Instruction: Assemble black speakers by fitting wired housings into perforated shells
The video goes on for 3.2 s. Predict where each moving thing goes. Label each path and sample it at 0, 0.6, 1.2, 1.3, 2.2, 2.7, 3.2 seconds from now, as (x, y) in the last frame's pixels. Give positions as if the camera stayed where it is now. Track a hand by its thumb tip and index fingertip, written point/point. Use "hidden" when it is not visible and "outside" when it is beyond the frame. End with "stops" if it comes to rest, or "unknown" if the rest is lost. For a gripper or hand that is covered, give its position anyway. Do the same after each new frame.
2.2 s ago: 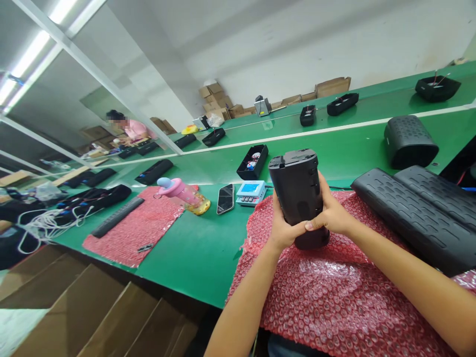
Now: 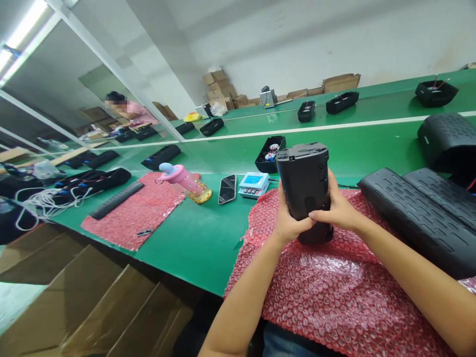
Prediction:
black speaker housing with patterned back: (305, 193) (305, 193) (309, 192) (311, 193) (353, 123) (357, 137) (357, 137)
black wired housing with two drivers: (270, 154) (270, 154) (270, 154) (270, 154) (270, 154) (301, 137) (302, 133)
left hand: (319, 218)/(282, 179) (319, 218)/(282, 180) (322, 219)/(282, 186) (324, 218)/(282, 186) (342, 140)/(328, 117) (307, 138)/(301, 137) (297, 133)/(294, 137)
right hand: (308, 214)/(322, 163) (308, 209)/(320, 165) (310, 207)/(319, 167) (315, 204)/(319, 167) (300, 211)/(300, 207) (301, 213)/(299, 211) (302, 213)/(301, 211)

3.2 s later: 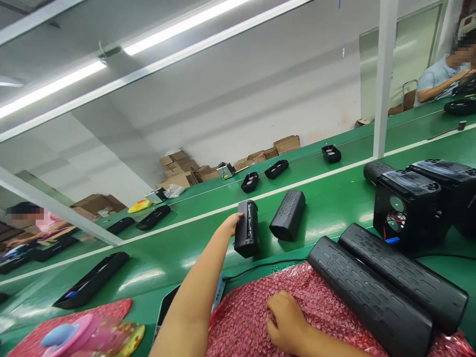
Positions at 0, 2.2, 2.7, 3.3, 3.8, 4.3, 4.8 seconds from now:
black wired housing with two drivers: (246, 228) outside outside outside outside outside outside
long black perforated shell: (370, 296) (367, 281) (374, 299) (387, 329) (388, 328) (374, 312) (363, 298)
left hand: (250, 214)/(249, 217) outside outside outside outside outside outside
right hand: (271, 321)/(269, 318) (343, 295)/(343, 248) unknown

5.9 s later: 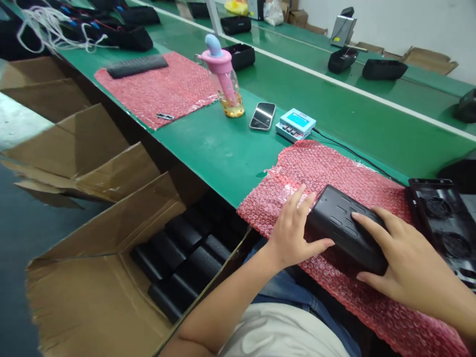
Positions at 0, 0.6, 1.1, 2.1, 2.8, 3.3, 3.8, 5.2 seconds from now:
black wired housing with two drivers: (351, 233) (384, 221) (384, 218) (386, 222) stops
left hand: (332, 242)/(321, 197) (353, 221)/(368, 185) (354, 217)/(364, 183) (349, 215)/(363, 183) stops
right hand: (361, 261)/(355, 214) (380, 230)/(370, 188) (369, 229)/(364, 213) (364, 232)/(366, 215) (361, 232)/(367, 216) stops

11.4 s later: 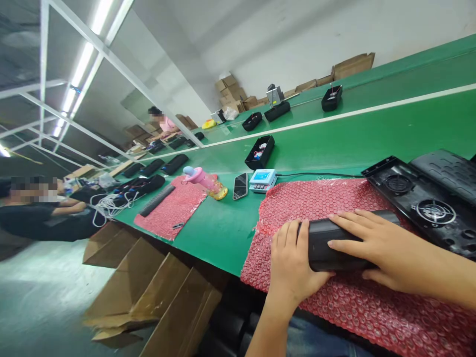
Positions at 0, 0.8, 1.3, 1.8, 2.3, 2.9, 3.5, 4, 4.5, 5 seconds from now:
right hand: (368, 262)/(330, 246) (378, 255)/(352, 242) (377, 255)/(349, 242) (378, 255)/(349, 242) (381, 256)/(351, 245) (376, 257)/(342, 240) (357, 258)/(329, 241) (355, 267)/(324, 244) (344, 260)/(324, 246) (348, 262)/(321, 241)

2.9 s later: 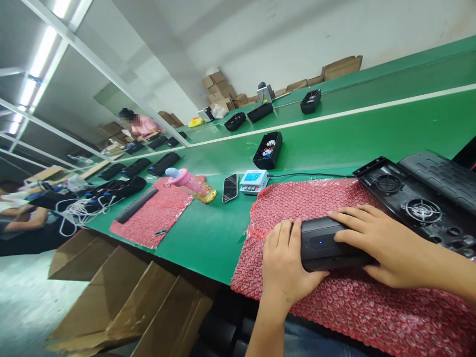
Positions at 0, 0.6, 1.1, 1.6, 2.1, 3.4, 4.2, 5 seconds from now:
right hand: (369, 259)/(336, 244) (351, 261)/(323, 245) (349, 270)/(318, 248) (338, 264)/(317, 250) (342, 265)/(315, 246) stops

